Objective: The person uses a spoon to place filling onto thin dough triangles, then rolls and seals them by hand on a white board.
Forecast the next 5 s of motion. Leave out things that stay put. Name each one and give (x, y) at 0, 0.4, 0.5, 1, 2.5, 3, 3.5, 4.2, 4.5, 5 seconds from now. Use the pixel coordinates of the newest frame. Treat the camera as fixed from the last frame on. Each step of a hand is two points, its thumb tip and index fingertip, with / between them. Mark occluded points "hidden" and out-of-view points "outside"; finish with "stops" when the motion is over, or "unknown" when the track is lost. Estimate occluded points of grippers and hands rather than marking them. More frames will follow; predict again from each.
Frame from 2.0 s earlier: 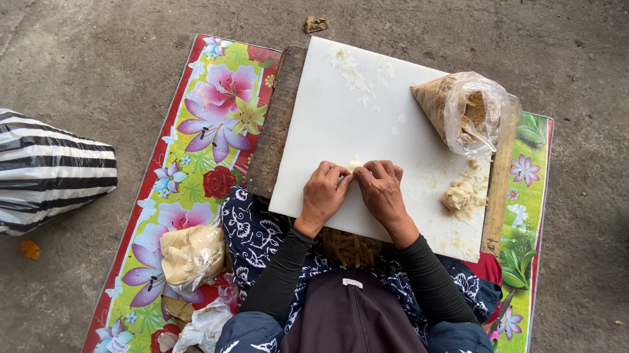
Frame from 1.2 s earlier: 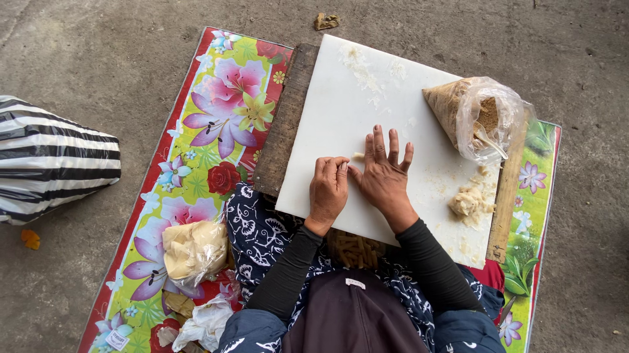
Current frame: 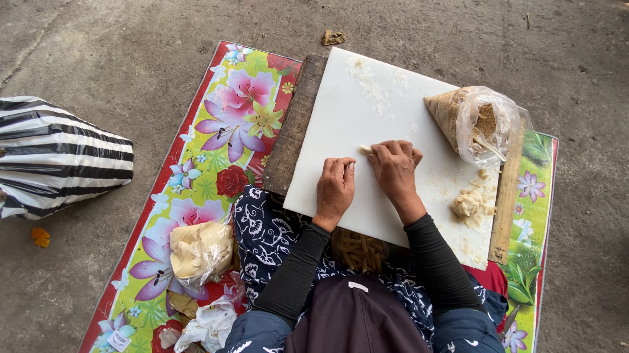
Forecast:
small rolled dough stick: (369, 149) (367, 186) (362, 249) hidden hidden hidden hidden hidden hidden hidden
clear plastic bag of dough wrappers: (202, 252) (202, 252) (202, 252) (187, 267) (199, 245) (198, 246) (192, 246) (183, 242) (205, 232) (185, 225)
left hand: (351, 164)/(351, 161) (350, 164)/(351, 161) (350, 167)/(352, 163) (233, 245)/(220, 240) (219, 254)/(211, 247) (232, 251)/(215, 245) (215, 263)/(202, 252) (154, 244)/(154, 248) (184, 209)/(177, 213) (87, 214)/(90, 209)
right hand: (369, 155)/(374, 150) (370, 194)/(374, 189) (370, 255)/(370, 249) (363, 268)/(365, 257) (368, 267)/(366, 255) stops

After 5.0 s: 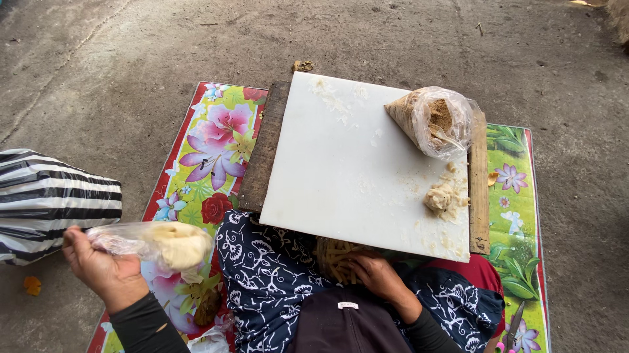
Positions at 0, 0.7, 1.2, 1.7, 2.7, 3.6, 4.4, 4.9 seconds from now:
clear plastic bag of dough wrappers: (172, 245) (188, 241) (190, 241) (190, 239) (199, 240) (201, 239) (200, 234) (197, 233)
left hand: (74, 232)/(78, 228) (208, 279)/(202, 271) (210, 271)/(180, 270) (206, 265)/(184, 267) (214, 264)/(201, 262) (175, 262)/(166, 267) (220, 248)/(206, 238) (219, 239)/(204, 230)
right hand: (351, 265)/(348, 256) (349, 264)/(346, 255) (350, 262)/(346, 252) (349, 262)/(343, 250) (355, 263)/(349, 251) (398, 268)/(396, 256) (398, 263)/(395, 250) (398, 262)/(398, 252)

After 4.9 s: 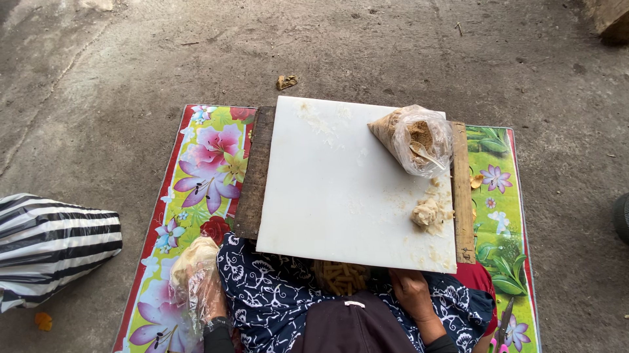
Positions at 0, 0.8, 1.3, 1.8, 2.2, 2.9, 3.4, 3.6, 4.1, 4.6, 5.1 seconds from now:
clear plastic bag of dough wrappers: (195, 271) (198, 271) (196, 271) (197, 275) (193, 285) (193, 285) (193, 285) (193, 285) (193, 285) (193, 285) (194, 278)
stack of triangular dough wrappers: hidden hidden (195, 269) (200, 289) (178, 335) (320, 229) (325, 233) (326, 230) (329, 241) (326, 232) (331, 226)
left hand: (218, 266)/(203, 258) (212, 254)/(194, 248) (208, 263)/(185, 256) (207, 286)/(196, 280) (174, 340)/(161, 323) (317, 235)/(306, 216) (316, 234)/(307, 217) (324, 246)/(315, 227) (324, 254)/(326, 240) (316, 242)/(316, 227) (214, 280)/(190, 278)
right hand: (392, 274)/(391, 265) (392, 274)/(391, 265) (392, 273)/(392, 264) (391, 275)/(389, 266) (350, 293)/(346, 284) (333, 234)/(326, 221) (337, 240)/(334, 221) (339, 235)/(336, 216) (337, 249)/(335, 223) (330, 238)/(331, 219) (332, 226)/(334, 210)

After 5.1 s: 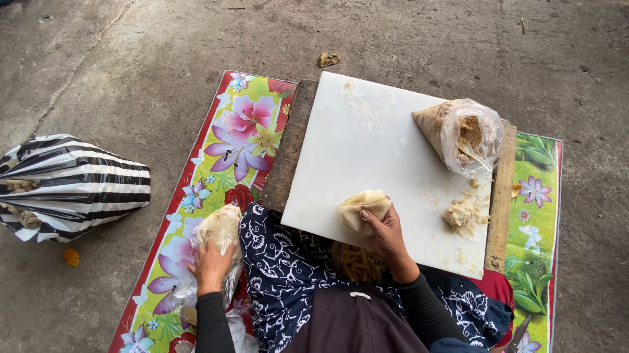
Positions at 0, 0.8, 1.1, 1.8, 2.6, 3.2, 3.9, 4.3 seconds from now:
stack of triangular dough wrappers: (362, 211) (363, 211) (364, 210) (359, 204) (330, 161) (331, 155) stops
left hand: (235, 243)/(211, 238) (193, 252)/(186, 248) (209, 241)/(211, 227) (279, 220)/(283, 206) (326, 161)/(318, 150) (328, 160)/(320, 150) (336, 164)/(322, 150) (330, 165)/(324, 152)
right hand: (363, 211)/(367, 196) (364, 213)/(367, 198) (365, 212)/(368, 197) (361, 202)/(362, 188) (344, 163)/(361, 143) (338, 170)/(340, 161) (343, 167)/(343, 161) (346, 165)/(344, 162)

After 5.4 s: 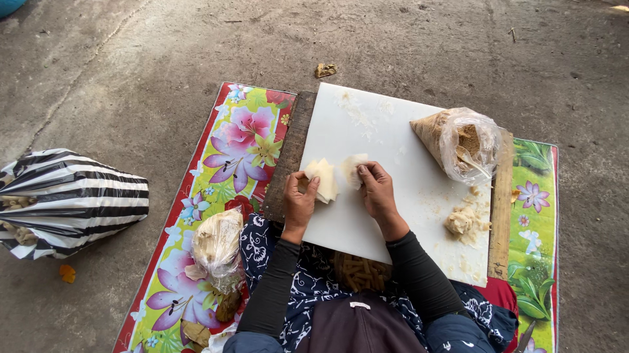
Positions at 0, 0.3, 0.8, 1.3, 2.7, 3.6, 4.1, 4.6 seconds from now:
stack of triangular dough wrappers: (321, 180) (312, 182) (312, 181) (312, 181) (315, 180) (317, 179) (322, 169) (306, 175)
single thin dough triangle: (353, 171) (363, 170) (362, 177) (353, 156) (346, 115) stops
left hand: (318, 178)/(310, 176) (305, 179)/(297, 177) (304, 180)/(299, 177) (305, 178)/(298, 176) (296, 178)/(302, 177) (320, 197)/(306, 173) (292, 184)/(308, 186) (292, 175)/(302, 170)
right hand: (361, 167)/(358, 165) (365, 166)/(363, 164) (372, 182)/(367, 176) (360, 147)/(359, 145) (335, 145)/(337, 133) (323, 180)/(329, 163) (334, 171)/(338, 157) (316, 181)/(328, 159)

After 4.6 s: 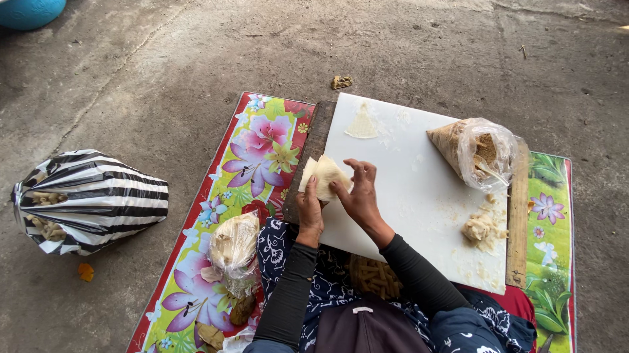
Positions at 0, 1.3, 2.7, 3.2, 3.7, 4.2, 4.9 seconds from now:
single thin dough triangle: hidden (354, 179) (361, 125) stops
single thin dough triangle: hidden hidden hidden hidden hidden (339, 175) (357, 137)
left hand: (311, 178)/(320, 174) (328, 187)/(329, 181) (330, 189)/(328, 181) (310, 186)/(326, 181) (305, 188)/(330, 184) (333, 189)/(332, 182) (332, 191)/(331, 181)
right hand: (335, 184)/(348, 163) (364, 175)/(361, 172) (362, 140)/(359, 134) (349, 152)/(352, 138) (334, 195)/(333, 186) (348, 180)/(345, 177) (366, 136)/(365, 134)

